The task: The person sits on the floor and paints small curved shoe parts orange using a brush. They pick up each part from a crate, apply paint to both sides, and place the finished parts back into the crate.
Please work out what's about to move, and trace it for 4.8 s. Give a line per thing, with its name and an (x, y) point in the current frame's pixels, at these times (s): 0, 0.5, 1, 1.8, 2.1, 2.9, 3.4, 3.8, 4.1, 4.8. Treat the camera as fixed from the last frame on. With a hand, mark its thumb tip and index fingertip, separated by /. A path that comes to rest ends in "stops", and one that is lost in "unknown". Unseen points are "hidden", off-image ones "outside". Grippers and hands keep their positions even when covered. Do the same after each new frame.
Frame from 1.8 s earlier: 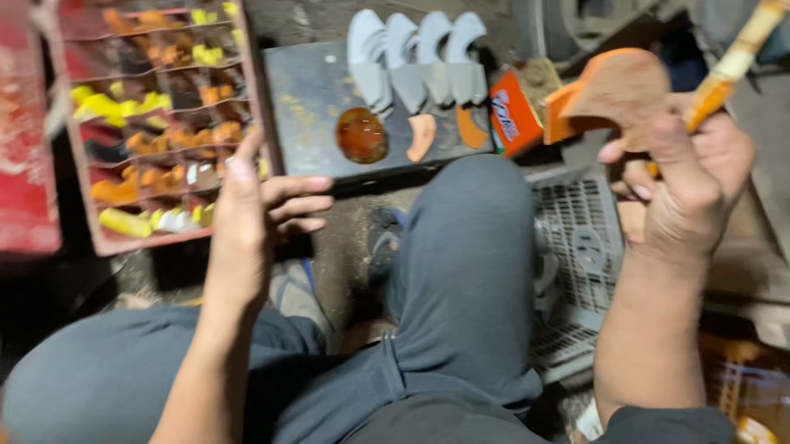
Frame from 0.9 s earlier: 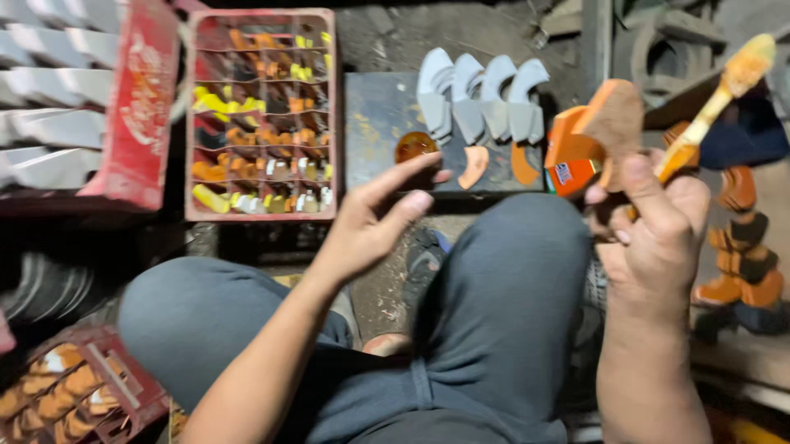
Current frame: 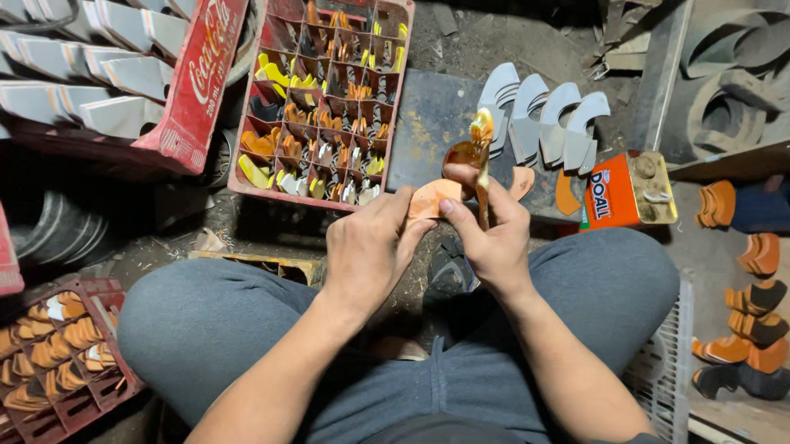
glue-covered toothbrush: (483, 173) (525, 144) (522, 174) (479, 162) (498, 156) (502, 184) (494, 189) (558, 157) (533, 159) (512, 190)
stack of curved orange pieces: (433, 199) (457, 201) (417, 165) (408, 170) (410, 173) (415, 161) (418, 170) (426, 173) (427, 178) (435, 164)
left hand: (430, 220)/(412, 192) (429, 218)/(450, 215) (401, 191)/(407, 187) (390, 194)/(397, 189) (391, 200)/(397, 192) (406, 198)/(399, 183) (408, 207)/(392, 186) (419, 202)/(394, 176) (416, 207)/(393, 174) (416, 193)/(396, 133)
right hand: (448, 203)/(456, 171) (479, 183)/(479, 160) (537, 185)/(533, 171) (497, 171)/(496, 165) (520, 171)/(518, 158) (518, 191)/(515, 181) (512, 193)/(511, 190) (562, 182)/(566, 172) (541, 182)/(545, 168) (539, 214)/(539, 195)

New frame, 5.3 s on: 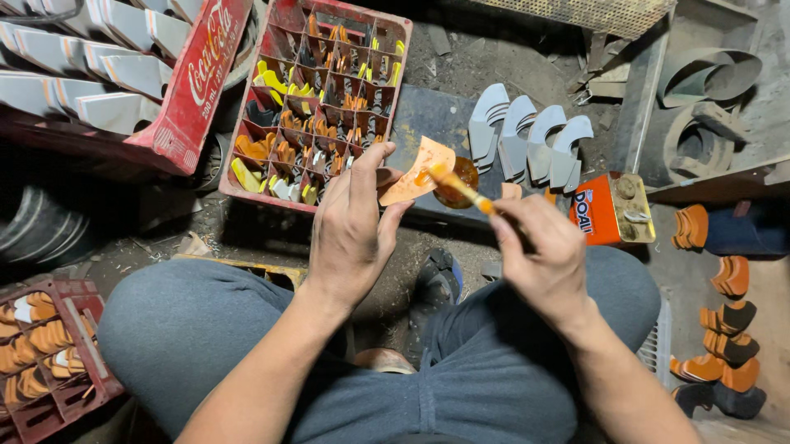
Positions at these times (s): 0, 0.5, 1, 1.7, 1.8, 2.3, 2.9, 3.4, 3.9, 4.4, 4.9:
glue-covered toothbrush: (479, 201) (492, 195) (489, 195) (490, 185) (475, 204) (482, 190) (479, 198) (486, 202) (461, 217) (538, 183) (488, 173)
stack of curved orange pieces: (420, 174) (417, 173) (416, 177) (425, 187) (423, 185) (429, 193) (415, 185) (414, 185) (423, 185) (405, 155) (416, 165)
left hand: (401, 204)/(385, 143) (394, 203)/(382, 148) (394, 206)/(382, 159) (396, 213)/(388, 164) (395, 212)/(387, 165) (396, 220)/(397, 173) (384, 210)/(382, 165) (383, 210)/(379, 164) (387, 213)/(385, 168) (391, 193)/(389, 184) (387, 195)/(385, 198)
right hand: (502, 216)/(502, 200) (508, 215)/(508, 201) (503, 215)/(506, 200) (500, 208)/(502, 196) (495, 213)/(499, 202) (496, 210)/(501, 199) (500, 216)/(503, 204) (501, 215)/(507, 203) (484, 228)/(490, 219) (552, 202)/(566, 192) (497, 199)/(505, 190)

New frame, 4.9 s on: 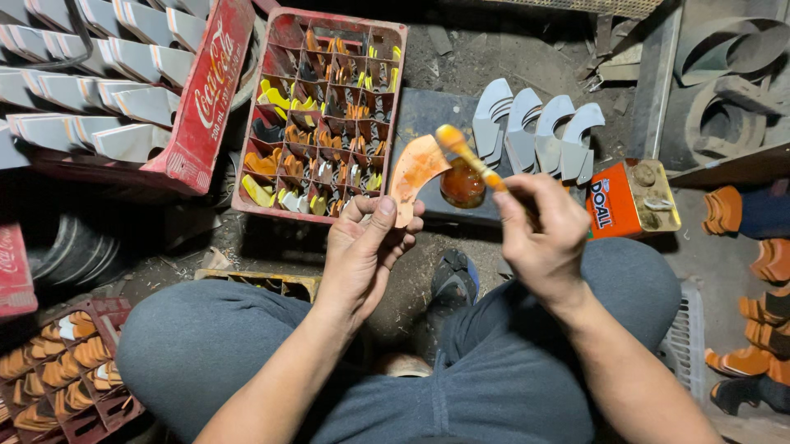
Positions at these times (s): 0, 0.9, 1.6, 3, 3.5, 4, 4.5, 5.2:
glue-covered toothbrush: (485, 173) (466, 185) (483, 174) (468, 189) (455, 196) (465, 191) (456, 202) (439, 172)
stack of curved orange pieces: (413, 170) (411, 183) (400, 171) (402, 172) (395, 173) (401, 173) (407, 177) (375, 164)
right hand: (497, 199)/(504, 189) (483, 205)/(490, 196) (490, 201)/(497, 191) (485, 206)/(491, 197) (477, 214)/(482, 203) (482, 209)/(489, 197) (482, 213)/(485, 203) (410, 215)/(403, 226)

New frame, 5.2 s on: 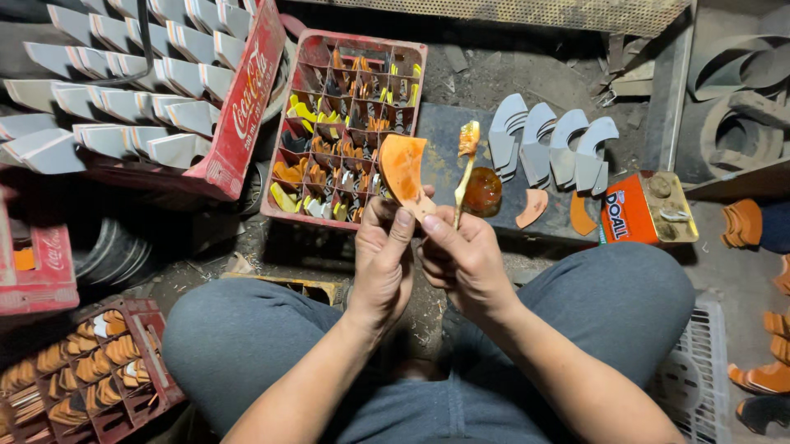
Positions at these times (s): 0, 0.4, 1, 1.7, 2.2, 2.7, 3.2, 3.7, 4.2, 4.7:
glue-covered toothbrush: (464, 180) (533, 169) (498, 209) (475, 195) (459, 219) (486, 190) (514, 170) (492, 180) (467, 204) (504, 176)
stack of curved orange pieces: (404, 173) (455, 205) (462, 255) (410, 206) (407, 206) (416, 207) (423, 185) (425, 192) (420, 195) (432, 199)
left hand: (405, 214)/(405, 205) (428, 241)/(387, 158) (430, 253)/(449, 228) (402, 235)/(390, 194) (398, 235)/(388, 196) (401, 241)/(395, 200) (416, 219)/(415, 210) (400, 217)/(431, 213) (395, 219)/(430, 211) (406, 225)/(442, 224)
right hand: (435, 220)/(429, 231) (510, 212)/(508, 221) (495, 246)/(493, 248) (485, 215)/(483, 212) (479, 223)/(480, 217) (492, 208)/(495, 210) (521, 190)/(518, 184) (498, 201)/(494, 195) (488, 212)/(484, 205) (506, 196)/(502, 188)

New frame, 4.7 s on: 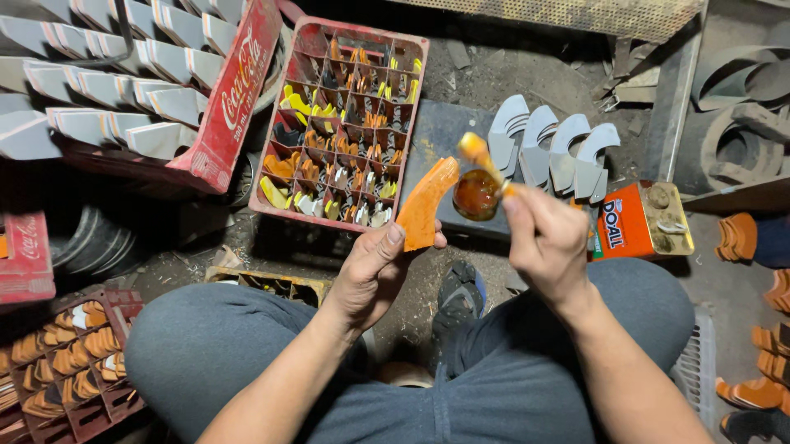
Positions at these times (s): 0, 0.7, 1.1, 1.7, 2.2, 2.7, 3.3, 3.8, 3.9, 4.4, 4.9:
glue-covered toothbrush: (500, 181) (543, 147) (511, 183) (502, 207) (503, 169) outside (283, 12) (290, 28) (288, 27) outside (393, 27)
stack of curved orange pieces: (423, 202) (439, 206) (465, 247) (464, 261) (459, 229) (325, 45) hidden hidden hidden hidden hidden
left hand: (395, 229)/(433, 229) (433, 257)/(431, 222) (450, 288)/(451, 249) (450, 303)/(455, 252) (434, 284)/(435, 207) (426, 331)/(428, 326) (424, 326)/(426, 296) (420, 325)/(423, 296) (421, 321)/(423, 290) (421, 319)/(423, 286) (428, 315)/(431, 291)
right hand: (500, 202)/(497, 195) (529, 179)/(519, 173) (511, 216)/(485, 215) (500, 247)/(486, 237) (497, 219)/(485, 200) (336, 16)/(346, 19) (276, 36)/(276, 34) (284, 59)/(290, 51) (283, 59)/(291, 51) (285, 5)/(290, 13) unknown

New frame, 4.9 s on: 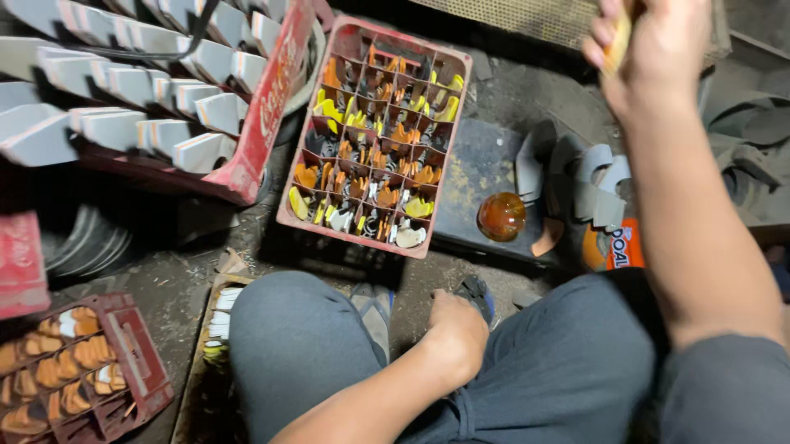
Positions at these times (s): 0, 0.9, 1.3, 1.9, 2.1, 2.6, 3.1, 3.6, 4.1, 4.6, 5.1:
glue-covered toothbrush: (462, 57) (779, 219) (467, 324) (289, 394) (301, 383) (319, 368) (319, 366) (305, 361) (309, 350) (315, 342) (312, 353)
small bunch of curved orange pieces: hidden hidden hidden hidden hidden hidden hidden (248, 352) (314, 350) (321, 357) (321, 370)
left hand: (464, 347)/(464, 320) (499, 318)/(510, 263) outside (234, 373)/(225, 361) (243, 348)/(233, 338) (254, 326)/(245, 318) (252, 329)/(245, 327) (217, 360)/(194, 355) (259, 360)/(243, 341) (227, 342)/(222, 326) (226, 343)/(231, 311)

